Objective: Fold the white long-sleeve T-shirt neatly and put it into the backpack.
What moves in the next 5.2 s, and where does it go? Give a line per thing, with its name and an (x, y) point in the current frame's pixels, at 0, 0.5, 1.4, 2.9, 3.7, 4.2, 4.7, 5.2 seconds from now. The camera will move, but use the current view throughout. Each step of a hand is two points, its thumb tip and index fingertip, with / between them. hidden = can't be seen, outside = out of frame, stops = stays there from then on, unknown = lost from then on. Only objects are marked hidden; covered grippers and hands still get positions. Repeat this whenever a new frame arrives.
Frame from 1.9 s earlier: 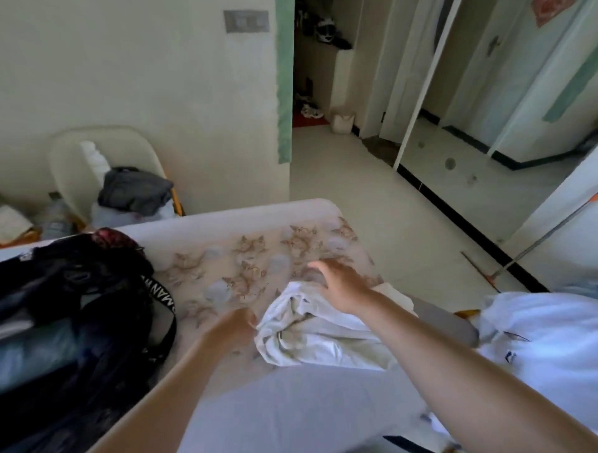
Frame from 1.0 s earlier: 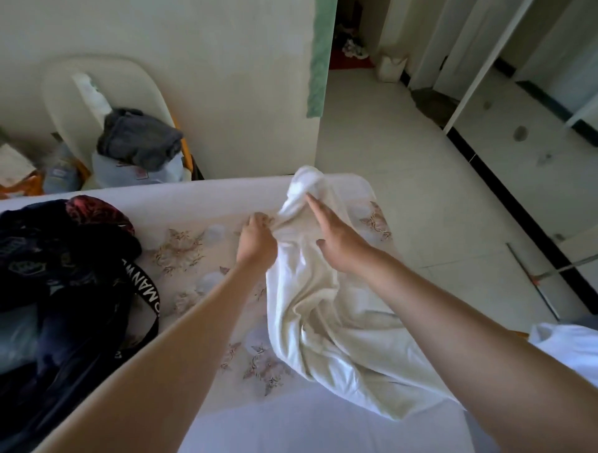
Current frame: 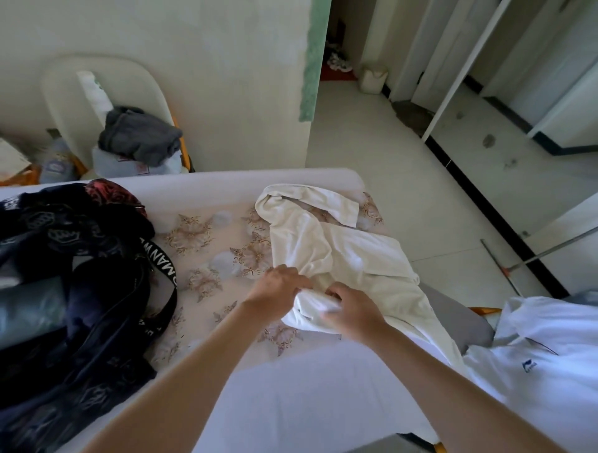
white long-sleeve T-shirt: (346, 266) (329, 280) (294, 287) (257, 239) (274, 253) (277, 271) (276, 266) (268, 269)
left hand: (295, 285)/(311, 282) (212, 301)/(222, 303) (184, 287)/(193, 275) outside (237, 185)/(220, 144) (275, 264)/(271, 236) (263, 284)/(259, 276) (213, 325)/(223, 330)
right hand: (327, 311)/(326, 300) (269, 340)/(271, 345) (251, 240)/(253, 236) outside/(427, 14) (312, 190)/(312, 158) (358, 237)/(354, 230) (301, 289)/(297, 272) (320, 313)/(325, 316)

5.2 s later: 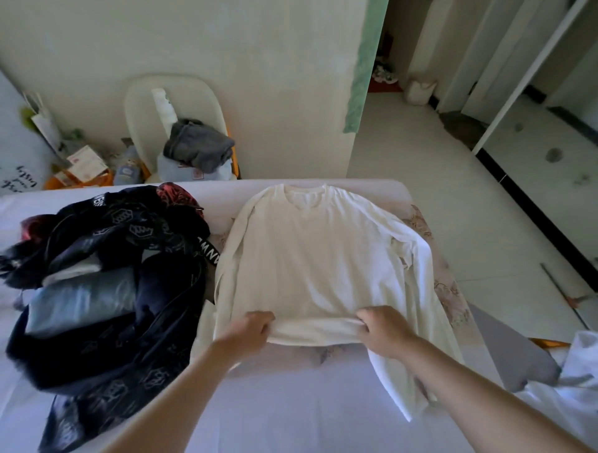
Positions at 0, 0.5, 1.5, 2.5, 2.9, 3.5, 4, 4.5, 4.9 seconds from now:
white long-sleeve T-shirt: (316, 276) (322, 264) (321, 233) (344, 290) (337, 303) (330, 275) (327, 297) (324, 306) (314, 305)
left hand: (261, 326)/(270, 331) (307, 326)/(306, 302) (291, 248)/(300, 237) (255, 340)/(247, 332) (222, 378)/(230, 369) (137, 268)/(142, 241) (257, 344)/(247, 345) (259, 372)/(232, 358) (213, 364)/(221, 371)
right hand: (367, 325)/(373, 328) (355, 322)/(359, 298) (345, 257)/(340, 240) (324, 328)/(314, 324) (255, 340)/(229, 322) (229, 270)/(214, 246) (293, 346)/(285, 331) (292, 374)/(277, 346) (301, 375)/(283, 351)

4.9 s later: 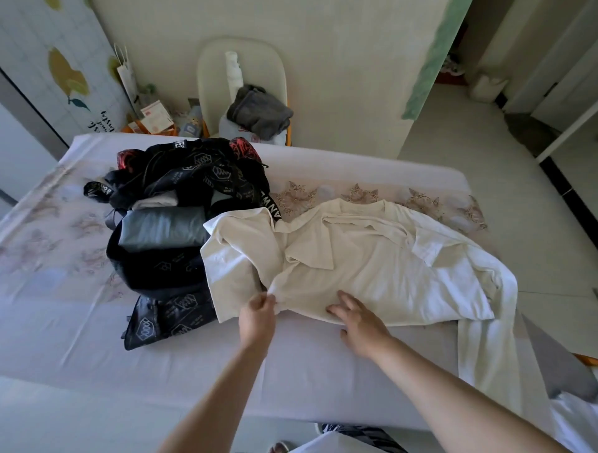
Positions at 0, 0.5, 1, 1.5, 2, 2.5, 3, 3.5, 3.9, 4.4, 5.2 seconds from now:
white long-sleeve T-shirt: (366, 266) (368, 279) (367, 286) (351, 269) (357, 280) (360, 279) (355, 282) (374, 284) (376, 279) (366, 267) (385, 268)
left hand: (268, 299)/(275, 306) (264, 309)/(264, 290) (292, 286)/(304, 275) (271, 210)/(277, 208) (300, 266)/(301, 240) (304, 352)/(310, 302) (398, 333)/(404, 318) (457, 326)/(454, 294) (418, 278)/(427, 263) (427, 225)/(428, 194) (493, 244)/(502, 241)
right hand: (343, 327)/(328, 304) (349, 334)/(349, 337) (362, 250)/(350, 237) (376, 213)/(373, 206) (359, 255)/(357, 234) (338, 334)/(332, 305) (472, 350)/(489, 340) (495, 316)/(507, 325) (458, 278)/(452, 254) (465, 220)/(460, 217) (511, 270)/(516, 269)

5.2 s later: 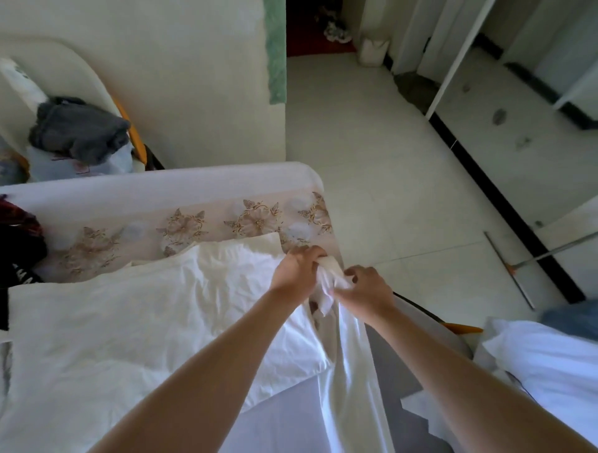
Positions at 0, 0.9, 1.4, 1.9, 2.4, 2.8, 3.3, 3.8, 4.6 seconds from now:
white long-sleeve T-shirt: (173, 336) (179, 360) (149, 355) (167, 354) (157, 322) (167, 319) (169, 308) (168, 336) (167, 347)
left hand: (310, 262)/(323, 253) (210, 285)/(213, 280) (215, 367)/(227, 340) (164, 313)/(172, 318) (278, 256)/(302, 253) (297, 258)/(294, 247) (283, 237)/(290, 240) (228, 287)/(237, 272) (96, 351)/(107, 325)
right hand: (336, 286)/(345, 281) (249, 254)/(243, 228) (269, 330)/(245, 304) (280, 306)/(265, 309) (280, 311)/(296, 294) (298, 316)/(303, 287) (309, 312)/(314, 317) (296, 329)/(274, 301) (241, 314)/(232, 305)

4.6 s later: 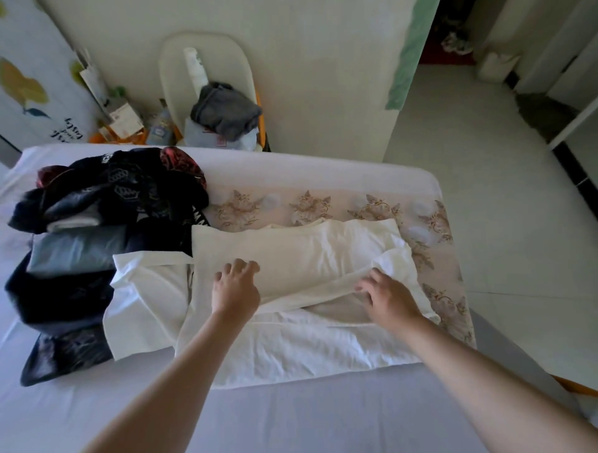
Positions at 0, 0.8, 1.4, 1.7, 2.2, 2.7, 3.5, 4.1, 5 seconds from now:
white long-sleeve T-shirt: (299, 304) (305, 299) (306, 302) (307, 304) (331, 311) (327, 310) (220, 301) (254, 326) (318, 311)
left hand: (248, 289)/(256, 272) (256, 308)/(269, 285) (254, 327)/(257, 325) (309, 356)/(296, 309) (319, 346)/(313, 313) (164, 295)/(163, 266) (92, 280)/(84, 286) (184, 232)/(199, 240) (212, 300)/(231, 298)
right hand: (365, 295)/(356, 285) (367, 300)/(353, 267) (385, 333)/(364, 299) (389, 348)/(383, 305) (401, 359)/(402, 341) (222, 302)/(220, 284) (134, 248)/(130, 254) (229, 250)/(230, 251) (335, 278)/(331, 279)

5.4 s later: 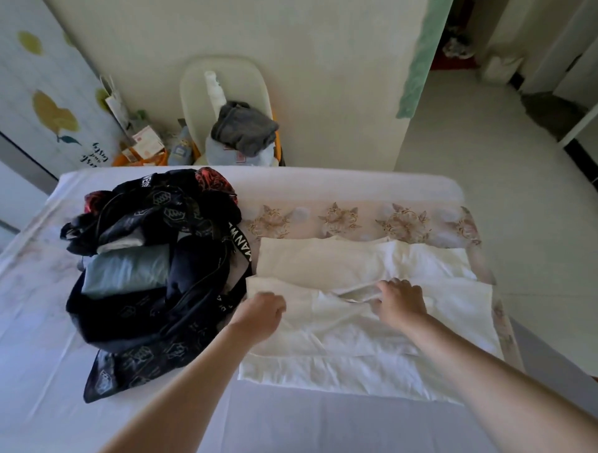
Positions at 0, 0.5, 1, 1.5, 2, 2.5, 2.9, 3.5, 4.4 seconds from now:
white long-sleeve T-shirt: (364, 318) (360, 313) (354, 313) (365, 317) (359, 318) (360, 315) (358, 314) (369, 308) (371, 331)
left hand: (276, 305)/(285, 306) (283, 274)/(267, 287) (271, 274)/(267, 259) (241, 331)/(252, 327) (268, 273)/(275, 262) (271, 286)/(280, 285) (257, 262)/(260, 250) (258, 326)/(262, 310) (296, 327)/(291, 323)
right hand: (374, 297)/(377, 288) (392, 285)/(392, 287) (378, 304)/(375, 279) (385, 338)/(374, 328) (392, 296)/(384, 288) (393, 317)/(386, 310) (401, 285)/(392, 260) (321, 300)/(316, 279) (336, 269)/(327, 272)

